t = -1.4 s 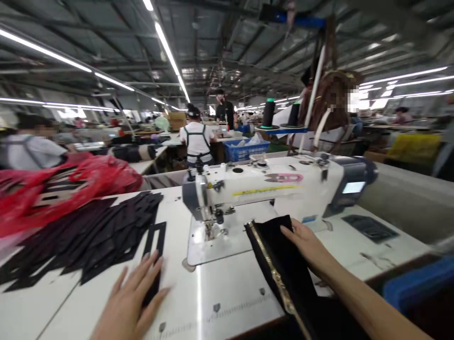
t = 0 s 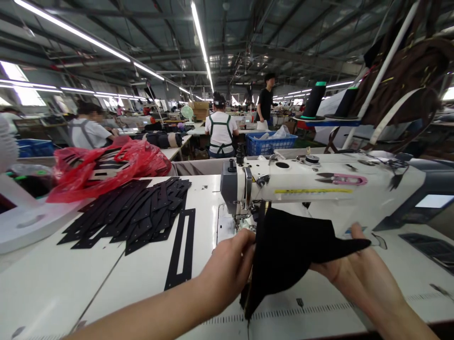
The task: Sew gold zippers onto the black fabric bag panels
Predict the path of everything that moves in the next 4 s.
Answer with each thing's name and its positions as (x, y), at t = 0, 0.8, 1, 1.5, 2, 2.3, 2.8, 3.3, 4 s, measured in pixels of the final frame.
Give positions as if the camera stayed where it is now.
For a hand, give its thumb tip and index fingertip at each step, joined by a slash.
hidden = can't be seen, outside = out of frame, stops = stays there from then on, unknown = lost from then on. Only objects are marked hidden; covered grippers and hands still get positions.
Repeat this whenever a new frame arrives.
black fabric panel with gold zipper: (291, 250) (267, 286) (266, 283) (279, 272) (277, 270) (284, 277) (279, 268) (275, 262) (275, 261)
black slotted zipper frame strip: (181, 248) (181, 248) (181, 248) (181, 248) (181, 248) (181, 248) (181, 248) (185, 257) (191, 288)
left hand: (253, 246)/(258, 250) (227, 271)/(227, 251) (244, 335)/(238, 250) (269, 314)/(253, 238) (266, 303)/(250, 235) (263, 304)/(250, 237) (262, 315)/(254, 277) (202, 282)/(203, 247) (165, 322)/(191, 290)
right hand: (345, 223)/(301, 224) (282, 247)/(281, 240) (280, 250)/(283, 237) (292, 244)/(286, 231) (274, 277)/(268, 257) (258, 333)/(254, 295) (255, 256)/(245, 237) (251, 252)/(243, 231) (253, 259)/(245, 239)

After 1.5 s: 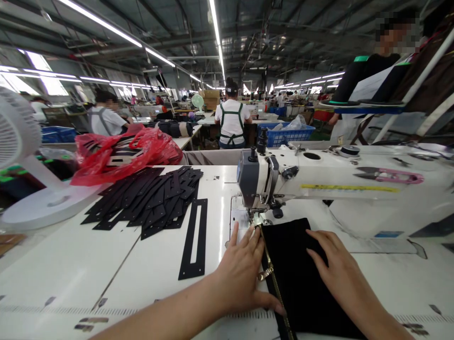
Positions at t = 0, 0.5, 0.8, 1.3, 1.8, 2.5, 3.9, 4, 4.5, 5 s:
black fabric panel with gold zipper: (299, 274) (298, 272) (306, 280) (298, 270) (293, 261) (294, 261) (290, 255) (291, 255) (292, 254) (288, 243)
black slotted zipper frame strip: (194, 238) (194, 238) (194, 238) (194, 238) (199, 247) (204, 278) (252, 258) (252, 257) (255, 255) (256, 249)
left hand: (290, 318)/(269, 235) (284, 305)/(266, 231) (281, 306)/(266, 233) (280, 317)/(270, 275) (216, 275)/(217, 239) (179, 308)/(205, 282) (249, 247)/(251, 239) (248, 248)/(251, 240) (248, 249)/(255, 243) (251, 243)/(255, 240)
right hand: (314, 245)/(306, 231) (295, 279)/(287, 257) (275, 334)/(271, 295) (271, 253)/(260, 232) (266, 248)/(258, 226) (269, 256)/(260, 234) (264, 261)/(249, 235) (263, 261)/(249, 235) (266, 261)/(252, 237) (266, 260)/(252, 240)

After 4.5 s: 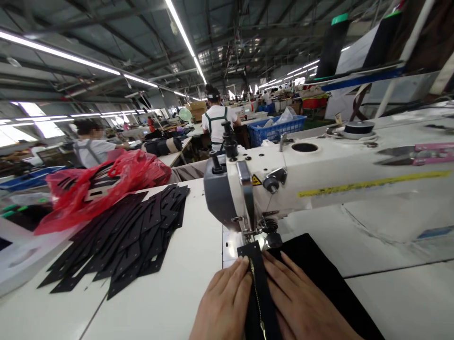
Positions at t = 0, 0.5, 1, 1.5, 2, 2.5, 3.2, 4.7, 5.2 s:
black fabric panel with gold zipper: (309, 288) (299, 272) (304, 267) (300, 257) (300, 255) (299, 255) (299, 261) (301, 270) (297, 255)
black slotted zipper frame strip: (258, 295) (256, 287) (260, 280) (260, 272) (260, 270) (261, 273) (261, 277) (264, 285) (261, 267)
left hand: (246, 290)/(255, 276) (247, 284)/(254, 273) (253, 271)/(257, 262) (250, 262)/(257, 257) (251, 260)/(258, 254) (254, 261)/(258, 256) (255, 256)/(257, 258) (255, 280)/(259, 271) (254, 255)/(255, 255)
right hand: (275, 304)/(249, 270) (275, 300)/(250, 275) (281, 286)/(252, 259) (276, 276)/(250, 251) stops

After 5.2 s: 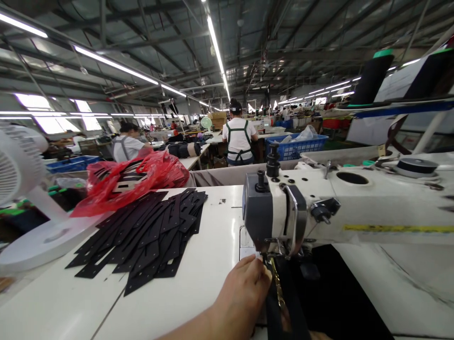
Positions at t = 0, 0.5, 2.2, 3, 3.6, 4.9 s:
black fabric panel with gold zipper: (328, 293) (328, 287) (320, 297) (330, 293) (323, 270) (316, 261)
black slotted zipper frame strip: (284, 297) (279, 293) (285, 297) (281, 285) (276, 266) (274, 261)
left hand: (277, 282)/(276, 281) (271, 292)/(275, 279) (271, 287)/(272, 287) (273, 303)/(277, 301) (272, 284)/(272, 282) (270, 269)/(266, 275)

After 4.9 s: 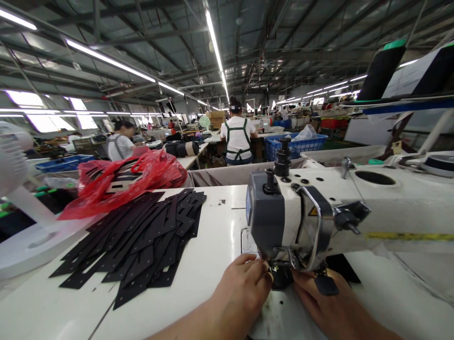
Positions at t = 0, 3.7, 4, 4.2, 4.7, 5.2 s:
black fabric panel with gold zipper: (326, 268) hidden outside (357, 337) (353, 335) (357, 335)
black slotted zipper frame strip: (279, 268) hidden (320, 281) (326, 271) (337, 286) (334, 280)

